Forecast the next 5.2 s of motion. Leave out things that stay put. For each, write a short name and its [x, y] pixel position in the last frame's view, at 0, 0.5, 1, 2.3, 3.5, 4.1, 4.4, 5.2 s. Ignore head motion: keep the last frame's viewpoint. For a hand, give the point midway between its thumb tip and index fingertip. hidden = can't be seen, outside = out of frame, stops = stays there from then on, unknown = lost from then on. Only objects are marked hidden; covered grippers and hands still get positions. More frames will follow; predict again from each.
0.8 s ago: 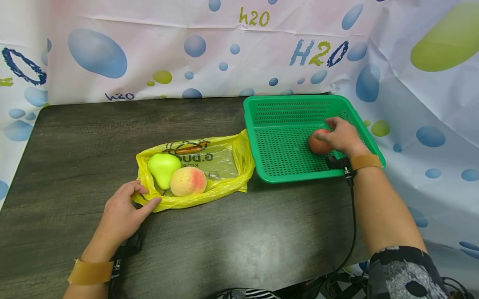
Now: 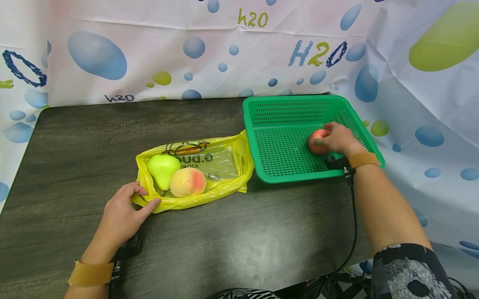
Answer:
red apple: [320, 142] [319, 142] [319, 140] [312, 128] [300, 121] [294, 122] [290, 120] [272, 123]
left hand: [150, 200] [150, 200] [150, 200] [149, 200] [149, 200] [149, 200] [147, 201] [139, 204]
right hand: [320, 133] [318, 135] [319, 134] [312, 121] [298, 116] [292, 117] [288, 117] [269, 119]

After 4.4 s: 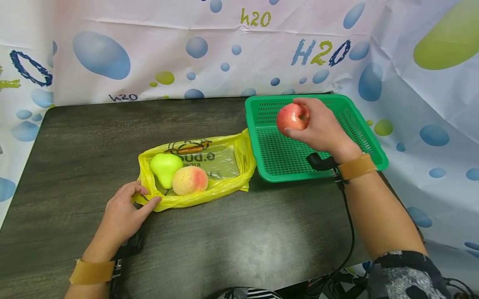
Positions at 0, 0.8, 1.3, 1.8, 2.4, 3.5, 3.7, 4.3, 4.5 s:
red apple: [293, 120] [274, 122] [254, 127] [234, 134] [215, 141] [197, 150] [194, 153] [190, 156] [188, 158]
left hand: [150, 199] [142, 202] [133, 207] [127, 211] stops
right hand: [290, 116] [271, 118] [252, 124] [232, 131] [211, 138] [192, 148] [189, 151] [185, 154] [183, 156]

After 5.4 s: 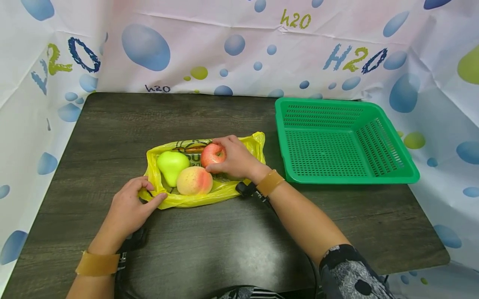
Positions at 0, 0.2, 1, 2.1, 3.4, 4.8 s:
left hand: [156, 195] [157, 195] [157, 194] [156, 194] [142, 174] [109, 151]
right hand: [208, 155] [209, 155] [208, 154] [242, 141] [259, 146] [271, 117]

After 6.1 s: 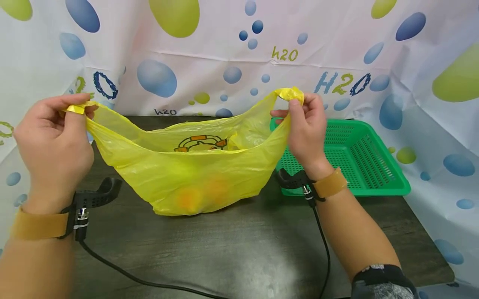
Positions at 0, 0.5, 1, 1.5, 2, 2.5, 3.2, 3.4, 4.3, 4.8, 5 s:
yellow plastic bag: [201, 169] [205, 165] [212, 177] [209, 184] [209, 186] [208, 187] [204, 180] [206, 178] [209, 182] [209, 188] [210, 191]
left hand: [79, 99] [94, 83] [98, 82] [119, 101] [132, 114] [125, 113] [106, 100] [109, 98] [160, 144] [168, 146] [177, 148]
right hand: [291, 100] [279, 83] [283, 78] [268, 96] [267, 101] [268, 105] [256, 126] [254, 127] [253, 126] [245, 127] [239, 129]

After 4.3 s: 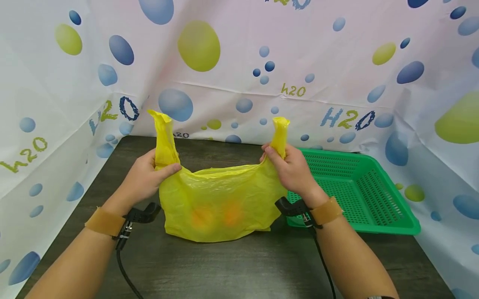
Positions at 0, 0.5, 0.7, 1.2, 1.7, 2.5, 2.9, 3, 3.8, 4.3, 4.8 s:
yellow plastic bag: [219, 201] [219, 207] [220, 210] [218, 212] [217, 212] [215, 216] stops
left hand: [176, 162] [184, 164] [192, 166] [198, 170] [212, 173] [212, 167] [217, 168] [219, 166] [211, 169] [205, 167] [205, 169]
right hand: [264, 150] [256, 151] [251, 152] [238, 155] [224, 160] [213, 170] [207, 173] [209, 175] [209, 176] [214, 174] [208, 169]

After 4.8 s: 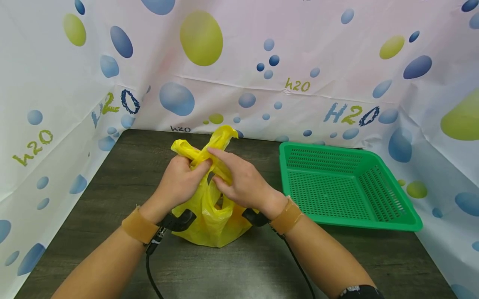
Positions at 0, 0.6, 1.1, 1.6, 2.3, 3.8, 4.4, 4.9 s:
right hand: [211, 164] [210, 161] [211, 163] [215, 164] [215, 167] [217, 169] [211, 173] [216, 173]

